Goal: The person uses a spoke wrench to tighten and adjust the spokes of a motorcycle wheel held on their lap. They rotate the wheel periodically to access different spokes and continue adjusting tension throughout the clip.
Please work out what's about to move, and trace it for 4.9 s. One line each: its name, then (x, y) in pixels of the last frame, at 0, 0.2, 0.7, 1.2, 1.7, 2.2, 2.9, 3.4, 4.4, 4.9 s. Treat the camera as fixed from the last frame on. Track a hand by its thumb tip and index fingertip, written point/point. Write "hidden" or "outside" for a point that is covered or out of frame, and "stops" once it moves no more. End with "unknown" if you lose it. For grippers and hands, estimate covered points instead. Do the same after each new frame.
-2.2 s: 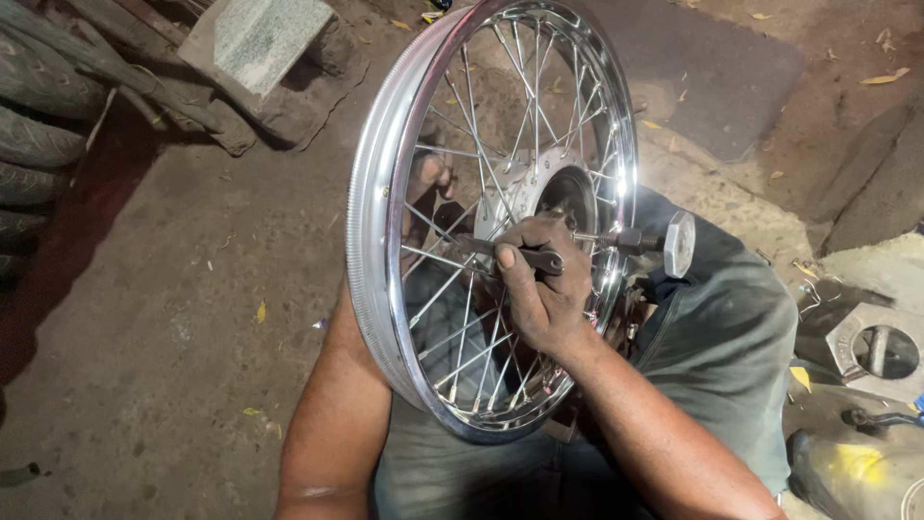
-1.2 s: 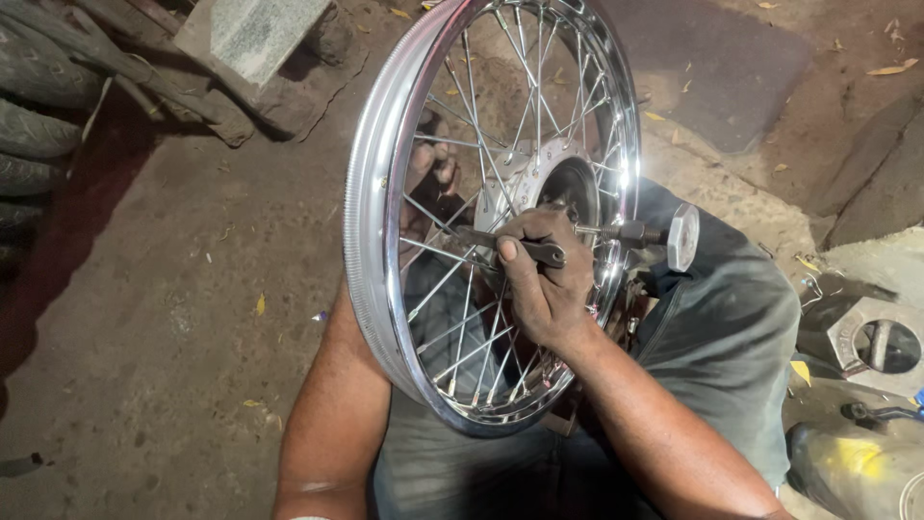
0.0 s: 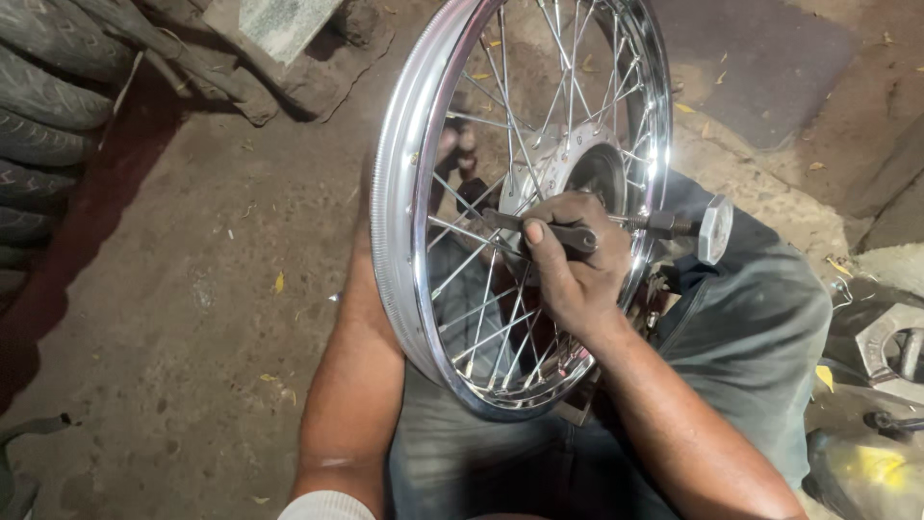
flat metal spoke wrench: (539, 228) (546, 217) (505, 212) (501, 196) (490, 192) (507, 193) (501, 184) (467, 238) (502, 146) (499, 208)
left hand: (445, 139)/(445, 110) (336, 126)/(378, 140) (375, 162)/(469, 168) (400, 164)/(449, 162) (411, 148)/(445, 162) (409, 152)/(448, 174) (411, 147)/(451, 167) (412, 149)/(466, 169) (409, 155)/(451, 180) (414, 151)/(454, 170)
right hand: (534, 224)/(538, 221) (546, 217)/(543, 207) (504, 205)/(504, 196) (545, 216)/(495, 183) (545, 198)/(486, 174) (559, 199)/(512, 186) (591, 165)/(533, 181) (474, 289)/(471, 245) (578, 80)/(509, 128) (525, 178)/(494, 177)

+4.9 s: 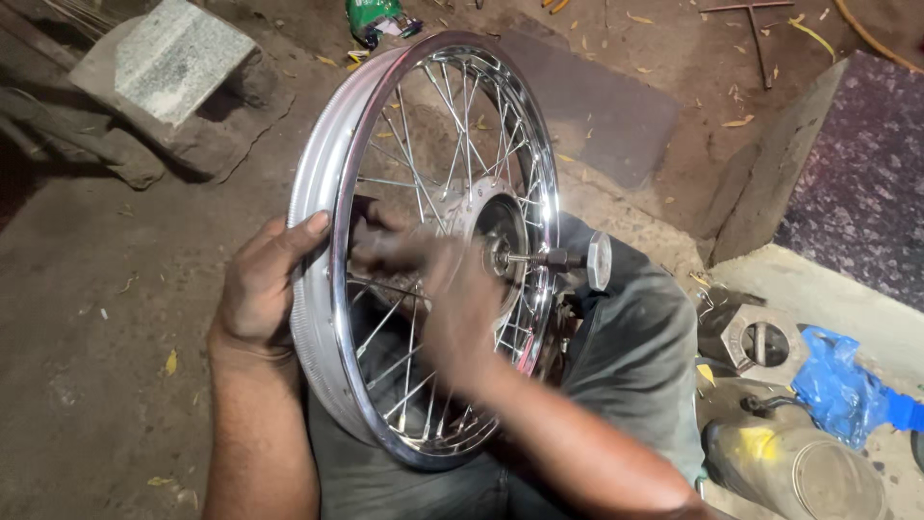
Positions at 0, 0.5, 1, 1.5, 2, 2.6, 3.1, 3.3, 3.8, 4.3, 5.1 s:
flat metal spoke wrench: (401, 257) (373, 291) (379, 301) (396, 277) (408, 224) (407, 226) (468, 266) (467, 262) (461, 260) stops
left hand: (317, 210)/(359, 225) (313, 210)/(355, 223) (320, 219)/(371, 229) (318, 208)/(370, 223) (320, 214)/(376, 210) (311, 213)/(345, 218) (256, 199)/(288, 225) (288, 218)/(319, 225) (311, 220)/(342, 224) (317, 208)/(350, 209) (315, 197)/(348, 194)
right hand: (421, 229)/(395, 230) (368, 335)/(371, 294) (388, 340)/(389, 297) (423, 269)/(398, 264) (465, 170)/(414, 203) (482, 151)/(424, 204) (538, 231)/(480, 253) (539, 227)/(480, 253) (531, 226)/(481, 247) stops

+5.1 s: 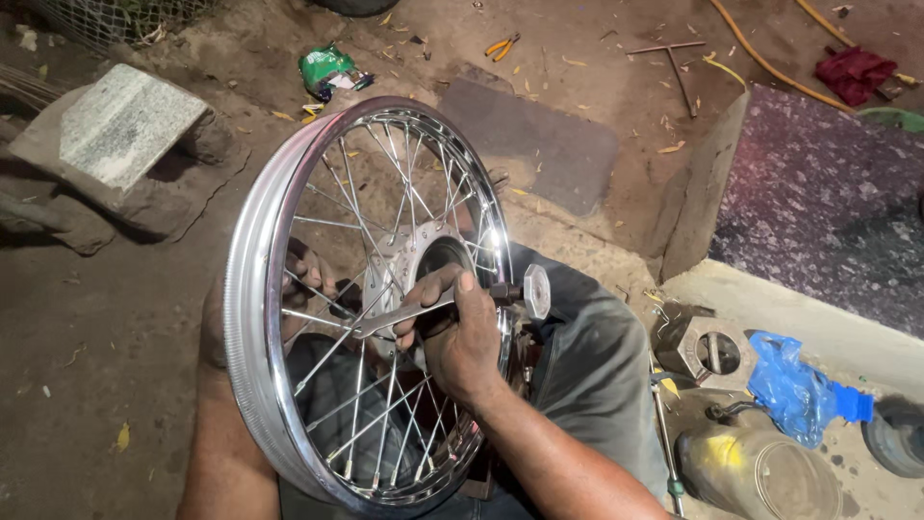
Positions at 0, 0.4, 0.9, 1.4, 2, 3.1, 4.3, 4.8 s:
flat metal spoke wrench: (410, 311) (409, 313) (408, 314) (410, 314) (412, 314) (414, 316) (393, 311) (381, 318)
left hand: (268, 258)/(302, 252) (267, 258)/(302, 250) (270, 263)/(298, 243) (267, 259)/(295, 236) (262, 289)/(298, 244) (257, 269)/(289, 240) (251, 299)/(289, 294) (258, 294)/(299, 298)
right hand: (474, 273)/(430, 295) (475, 274)/(429, 298) (473, 275)/(429, 300) (473, 277)/(431, 300) (475, 279)/(433, 301) (478, 275)/(435, 298) (464, 283)/(419, 302) (455, 300)/(407, 306)

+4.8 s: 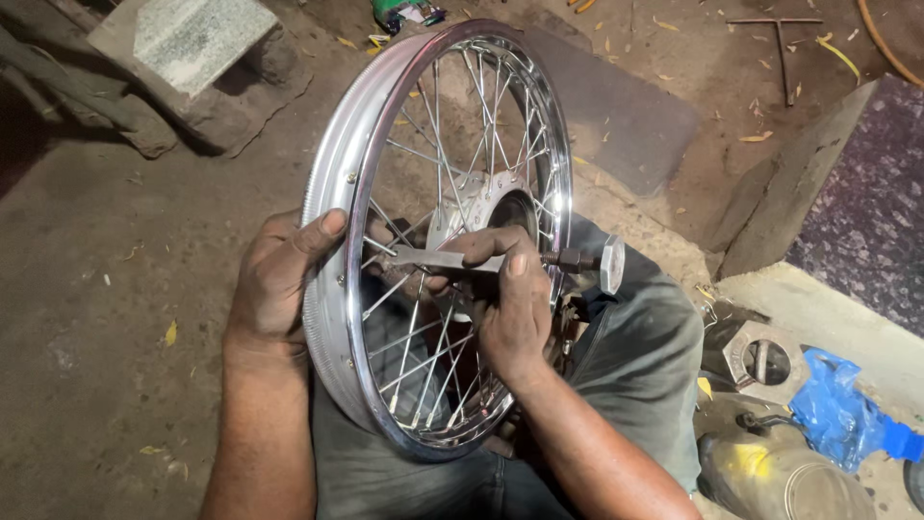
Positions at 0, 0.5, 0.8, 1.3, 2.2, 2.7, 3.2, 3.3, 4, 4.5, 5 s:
flat metal spoke wrench: (450, 261) (470, 257) (419, 286) (393, 291) (418, 212) (395, 283) (395, 325) (398, 323) (418, 195) (429, 232) (428, 278)
left hand: (333, 217)/(369, 229) (332, 222)/(383, 230) (338, 219)/(415, 222) (326, 224)/(390, 246) (334, 218)/(383, 218) (331, 228)/(400, 225) (327, 220)/(385, 247) (337, 225)/(388, 229) (356, 232)/(391, 212) (350, 229)/(398, 225) (342, 233)/(390, 227)
right hand: (533, 255)/(477, 254) (553, 248)/(489, 247) (477, 274)/(432, 275) (395, 345)/(396, 301) (477, 146)/(412, 199) (415, 353)/(401, 294) (357, 375)/(376, 300) (345, 336)/(373, 292) (442, 91)/(426, 149) (449, 184)/(449, 212) (461, 312)/(426, 270)

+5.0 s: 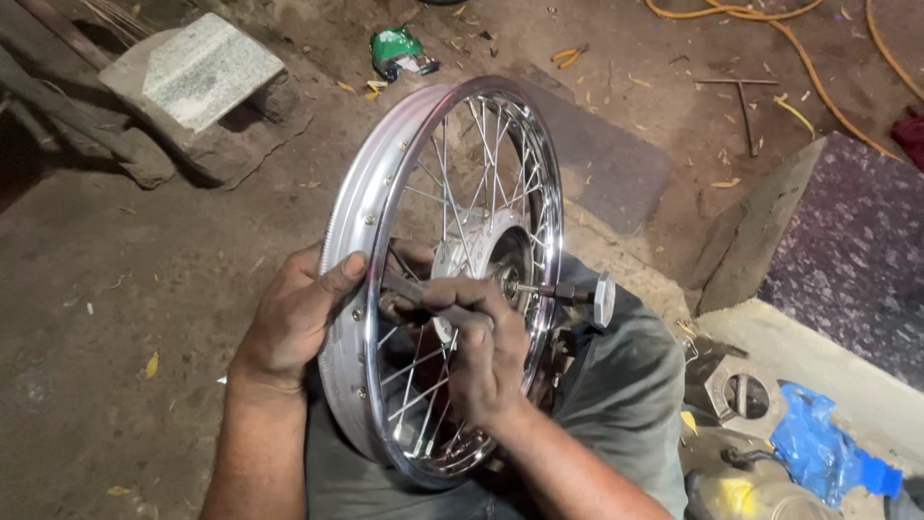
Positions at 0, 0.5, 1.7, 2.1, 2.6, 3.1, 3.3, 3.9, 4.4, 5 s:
flat metal spoke wrench: (435, 303) (412, 326) (413, 322) (430, 228) (414, 331) (433, 292) (426, 237) (410, 341) (435, 234) (427, 234)
right hand: (466, 335)/(431, 297) (429, 383)/(411, 319) (424, 395)/(413, 338) (469, 170)/(426, 220) (412, 376)/(412, 323) (481, 297)/(420, 283) (498, 199)/(435, 231) (406, 399)/(396, 336) (497, 173)/(443, 214) (483, 192)/(427, 234)

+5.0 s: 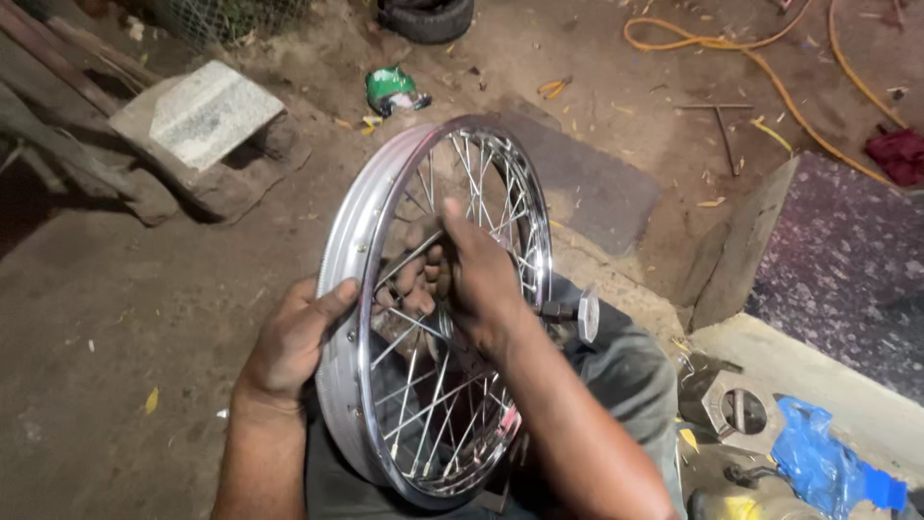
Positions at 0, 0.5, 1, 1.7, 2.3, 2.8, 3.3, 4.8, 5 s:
chrome spoked motorcycle wheel: (440, 309) (440, 301) (444, 298) (450, 310) (442, 304) (445, 330) (443, 301) (427, 302) (422, 308)
flat metal spoke wrench: (411, 256) (410, 324) (396, 374) (403, 356) (396, 375) (427, 304) (404, 342) (476, 288) (474, 290)
left hand: (353, 279)/(386, 291) (350, 280)/(391, 278) (353, 273)/(385, 284) (357, 279)/(404, 271) (348, 281)/(394, 269) (358, 292)/(399, 287) (345, 281)/(385, 274) (338, 244)/(378, 222) (360, 248)/(386, 221)
right hand: (462, 214)/(411, 256) (449, 324)/(399, 304) (404, 407)/(395, 360) (409, 382)/(395, 337) (388, 421)/(386, 367) (490, 252)/(423, 290) (423, 385)/(408, 349) (536, 285)/(491, 283) (537, 291)/(493, 285)

